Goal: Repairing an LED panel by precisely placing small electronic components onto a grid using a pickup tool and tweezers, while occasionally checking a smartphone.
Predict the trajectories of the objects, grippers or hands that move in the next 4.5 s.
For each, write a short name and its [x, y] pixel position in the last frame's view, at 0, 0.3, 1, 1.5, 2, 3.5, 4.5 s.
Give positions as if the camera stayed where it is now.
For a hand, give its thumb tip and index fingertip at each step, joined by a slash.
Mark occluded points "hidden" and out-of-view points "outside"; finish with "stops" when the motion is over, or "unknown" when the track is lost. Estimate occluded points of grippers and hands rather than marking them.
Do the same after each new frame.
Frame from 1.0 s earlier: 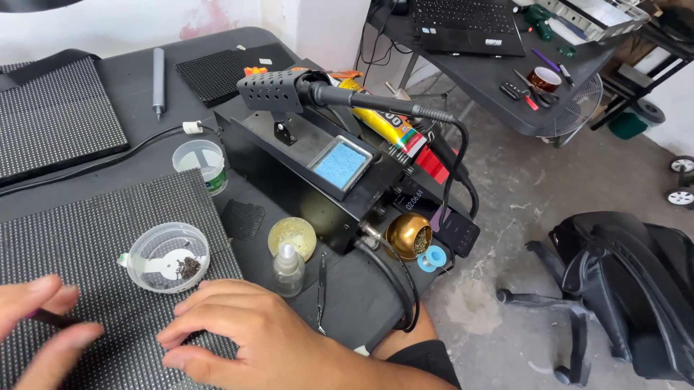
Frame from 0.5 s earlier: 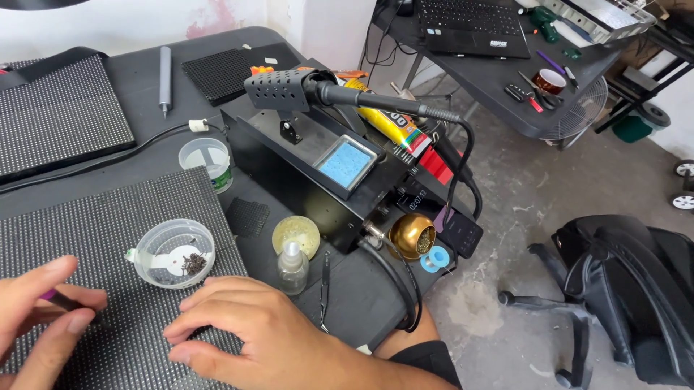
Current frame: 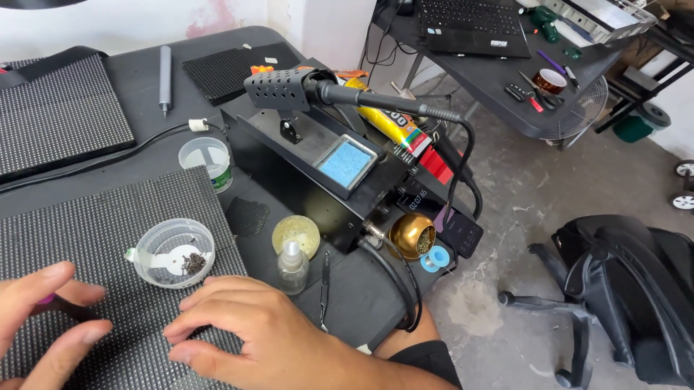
black precision screwdriver with purple cap: [69, 309] [67, 311] [54, 310] [62, 308] [58, 312] hidden outside
left hand: [93, 324]/[68, 258] [97, 327]/[63, 261] [84, 329]/[45, 257] [84, 325]/[60, 259] [75, 323]/[55, 263] [71, 316]/[62, 270] outside
right hand: [172, 350]/[172, 332] [172, 351]/[171, 332] [172, 353]/[168, 335] [171, 353]/[167, 335] [171, 353]/[167, 336] [169, 345]/[161, 335] [136, 374]/[125, 355]

